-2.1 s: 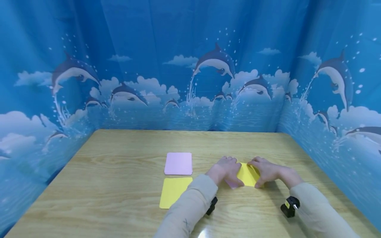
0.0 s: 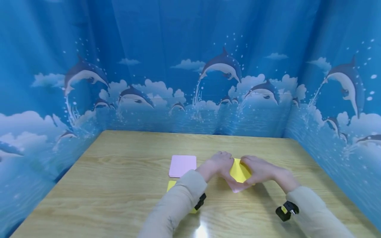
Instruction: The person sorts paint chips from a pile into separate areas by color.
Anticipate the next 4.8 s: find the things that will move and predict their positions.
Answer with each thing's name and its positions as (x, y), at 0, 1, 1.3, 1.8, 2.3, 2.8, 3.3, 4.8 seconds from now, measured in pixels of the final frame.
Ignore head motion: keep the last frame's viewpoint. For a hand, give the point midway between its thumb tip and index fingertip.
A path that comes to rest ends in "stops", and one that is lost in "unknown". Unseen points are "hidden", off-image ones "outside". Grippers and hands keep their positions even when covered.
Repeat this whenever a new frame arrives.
yellow square paint chip: (240, 171) (212, 170) (207, 175) (196, 185) (189, 194) (189, 194) (182, 185) (182, 185)
pink square paint chip: (238, 185) (238, 185) (238, 185) (238, 185) (238, 185) (238, 185) (238, 185) (243, 178)
left hand: (234, 173) (203, 172) (196, 177) (183, 189) (179, 198) (179, 198) (189, 187) (231, 185)
right hand: (241, 174) (213, 172) (206, 178) (194, 188) (188, 198) (188, 199) (204, 182) (242, 177)

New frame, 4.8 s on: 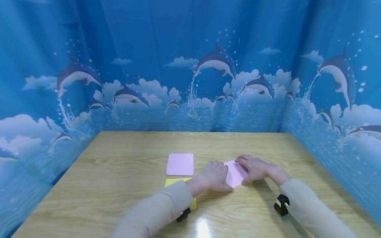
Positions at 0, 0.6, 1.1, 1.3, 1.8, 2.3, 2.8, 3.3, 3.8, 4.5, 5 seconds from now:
pink square paint chip: (235, 174) (234, 174) (234, 174) (234, 174) (234, 175) (234, 175) (235, 176) (235, 174) (227, 171) (203, 164) (191, 161)
left hand: (228, 181) (230, 179) (228, 178) (229, 178) (232, 178) (231, 179) (230, 178) (230, 178) (224, 174) (202, 166) (188, 164)
right hand: (238, 173) (235, 175) (235, 174) (235, 174) (236, 175) (237, 176) (237, 178) (237, 176) (231, 173) (209, 167) (198, 162)

